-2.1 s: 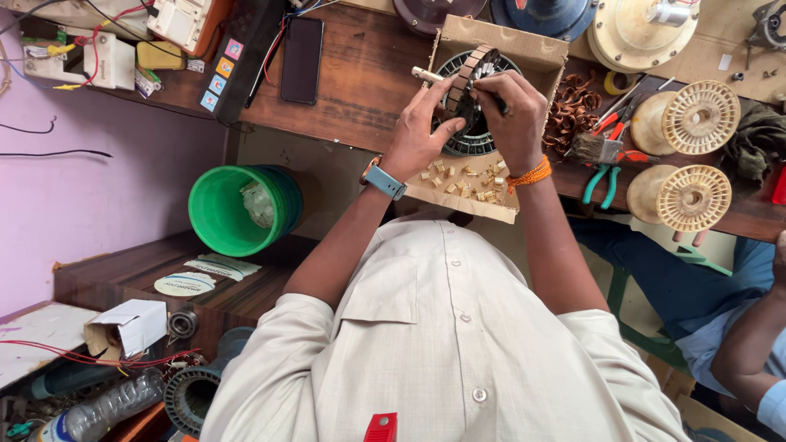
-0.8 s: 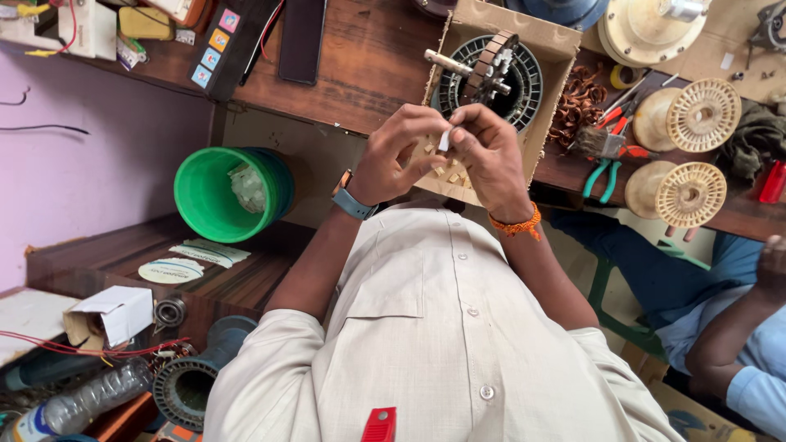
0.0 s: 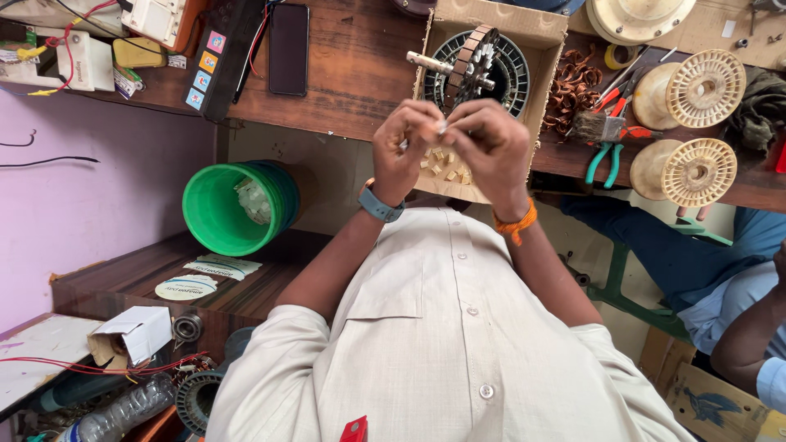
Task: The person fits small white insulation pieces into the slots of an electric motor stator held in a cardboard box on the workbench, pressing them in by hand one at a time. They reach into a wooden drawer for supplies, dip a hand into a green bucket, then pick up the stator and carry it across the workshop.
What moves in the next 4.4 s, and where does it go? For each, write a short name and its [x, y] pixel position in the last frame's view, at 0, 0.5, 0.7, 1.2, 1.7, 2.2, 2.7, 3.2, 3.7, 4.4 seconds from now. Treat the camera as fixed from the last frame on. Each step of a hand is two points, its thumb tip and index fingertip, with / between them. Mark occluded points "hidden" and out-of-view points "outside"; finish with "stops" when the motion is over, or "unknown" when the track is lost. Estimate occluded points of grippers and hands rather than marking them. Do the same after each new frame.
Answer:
small white insulation piece: [442, 126] [468, 80] [463, 80] [453, 78] hidden hidden hidden hidden hidden hidden
small white insulation piece: hidden hidden hidden hidden hidden hidden hidden [363, 164] [367, 167] [399, 138]
left hand: [431, 127]/[431, 127] [458, 99]/[446, 86] [458, 89]/[449, 73] [430, 95]/[429, 58] [424, 96]/[425, 62] [406, 95]/[405, 82] [339, 116]/[390, 128] [334, 110]/[389, 126] [349, 112]/[373, 127] [390, 157]/[387, 126]
right hand: [447, 129]/[452, 128] [472, 79]/[477, 80] [472, 79]/[476, 80] [458, 88]/[468, 75] [446, 86]/[457, 77] [445, 100]/[454, 89] [372, 170]/[372, 154] [375, 170]/[378, 147] [377, 167]/[374, 149] [406, 140]/[398, 124]

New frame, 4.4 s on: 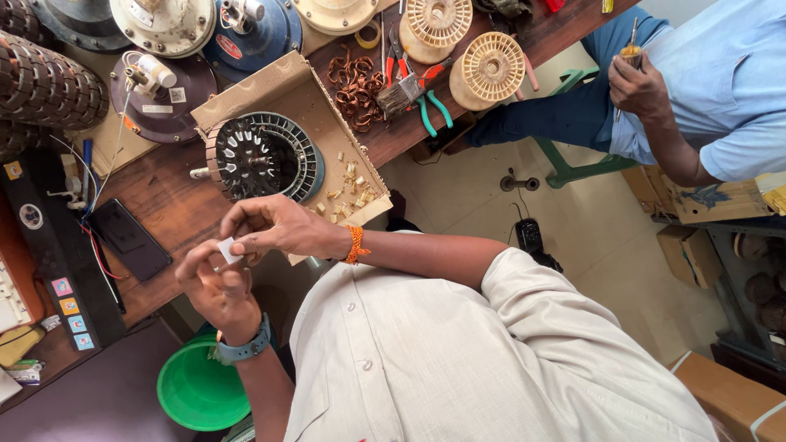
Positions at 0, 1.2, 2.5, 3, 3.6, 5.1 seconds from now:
slotted motor stator with shaft: [243, 160] [243, 160] [228, 154] [228, 162] stops
small white insulation piece: [230, 249] [251, 240] [242, 157] hidden hidden hidden
small white insulation piece: hidden hidden hidden [251, 223] [226, 246] [253, 229]
left hand: [232, 272]/[211, 250] [241, 242]/[251, 251] [254, 173]/[220, 154] [202, 203]/[220, 180] [175, 263]/[189, 226] [253, 231]/[241, 231]
right hand: [236, 246]/[224, 238] [255, 243]/[252, 236] [249, 154]/[243, 147] [239, 180]/[229, 175] [228, 254]/[200, 244] [259, 215]/[238, 202]

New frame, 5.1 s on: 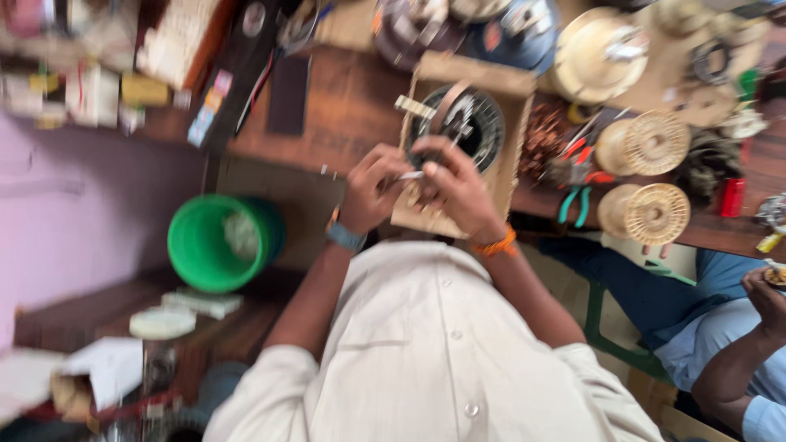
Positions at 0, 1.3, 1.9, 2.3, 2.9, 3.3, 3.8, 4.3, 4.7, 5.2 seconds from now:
small white insulation piece: [411, 176] [412, 170] [450, 151] hidden hidden hidden hidden hidden hidden hidden
left hand: [410, 176]/[404, 170] [407, 172]/[398, 176] [431, 158]/[417, 135] [444, 146]/[432, 133] [440, 148]/[431, 108] [383, 127]/[405, 111] [337, 146]/[376, 129] [325, 135]/[355, 126] [331, 132]/[360, 129] [326, 135]/[354, 130]
right hand: [428, 171]/[419, 148] [418, 183]/[418, 172] [454, 154]/[459, 157] [455, 121]/[461, 121] [453, 123]/[457, 118] [441, 143]/[441, 137] [382, 180]/[383, 168] [372, 178]/[368, 170] [372, 181]/[377, 165] [377, 178]/[370, 159]

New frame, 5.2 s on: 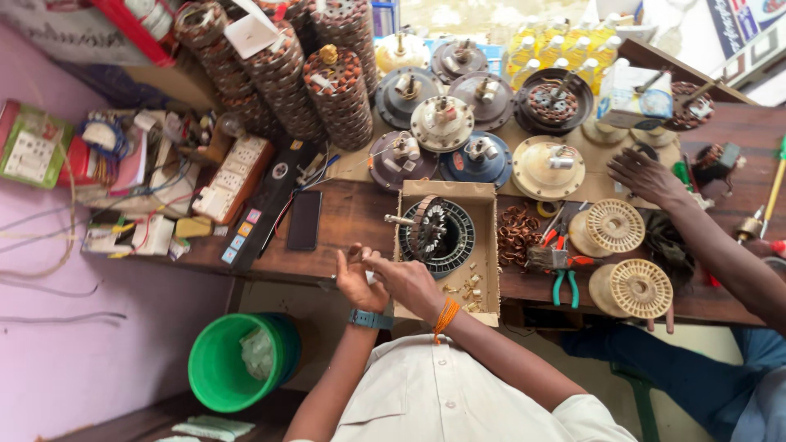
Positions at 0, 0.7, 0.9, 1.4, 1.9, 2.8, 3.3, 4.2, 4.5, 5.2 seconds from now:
slotted motor stator with shaft: [426, 226] [426, 226] [426, 226] [426, 226] [426, 226] [430, 229] [433, 228] [427, 247] [431, 240] [431, 227]
small white insulation piece: hidden hidden hidden [409, 266] [401, 275] [424, 243] [437, 226] hidden hidden hidden
left hand: [335, 249]/[357, 244] [338, 246]/[354, 256] [344, 247]/[356, 264] [411, 276]/[410, 261] [403, 273]/[389, 272] [421, 262]/[401, 240] [426, 250]/[416, 243] [425, 257]/[417, 233] [427, 256]/[417, 221] [426, 262]/[419, 221]
right hand: [377, 279]/[369, 264] [375, 298]/[370, 285] [377, 294]/[372, 284] [416, 260]/[411, 256] [404, 275]/[400, 269] [444, 259]/[446, 257] [437, 229]/[442, 228] unknown

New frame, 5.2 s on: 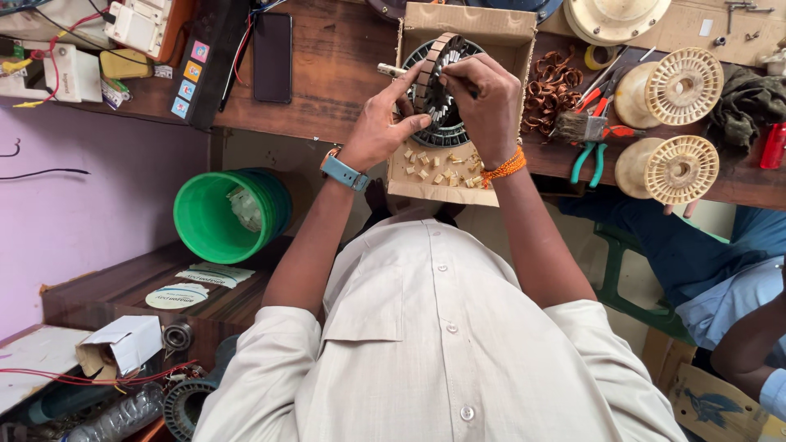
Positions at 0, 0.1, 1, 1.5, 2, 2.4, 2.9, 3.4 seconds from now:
small white insulation piece: hidden hidden [402, 131] [401, 165] [381, 173] [416, 149] [434, 82] hidden
left hand: [425, 121]/[419, 62] [417, 113]/[412, 66] [375, 137]/[376, 121] [405, 172]/[398, 163] [382, 174]/[368, 176] [402, 158]/[401, 153] [428, 112]/[417, 85] [428, 102]/[416, 63]
right hand: [443, 73]/[448, 68] [443, 74]/[447, 69] [409, 135]/[407, 118] [404, 163]/[407, 159] [386, 189]/[385, 174] [425, 153]/[427, 153] [438, 83]/[446, 84] [442, 77]/[450, 63]

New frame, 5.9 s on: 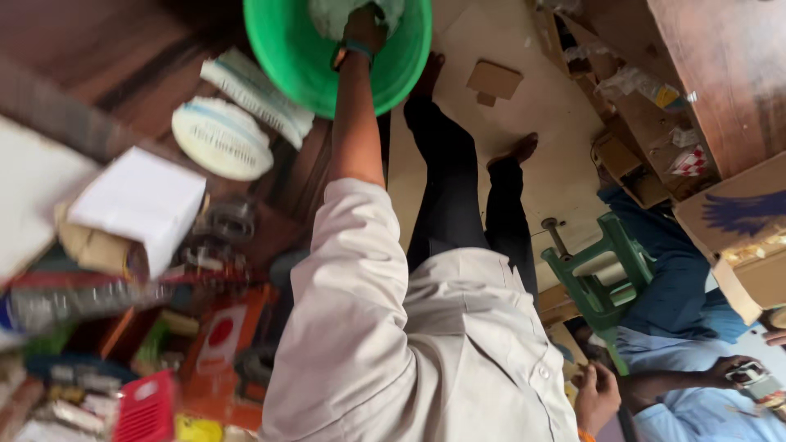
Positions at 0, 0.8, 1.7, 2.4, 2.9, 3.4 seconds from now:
small white insulation piece: hidden hidden [682, 317] outside outside outside
left hand: [396, 10]/outside [412, 21]/outside [676, 324]/[692, 326] outside outside outside
right hand: [592, 358]/[592, 354] [597, 328]/[586, 321] [676, 312]/[683, 301] outside outside outside

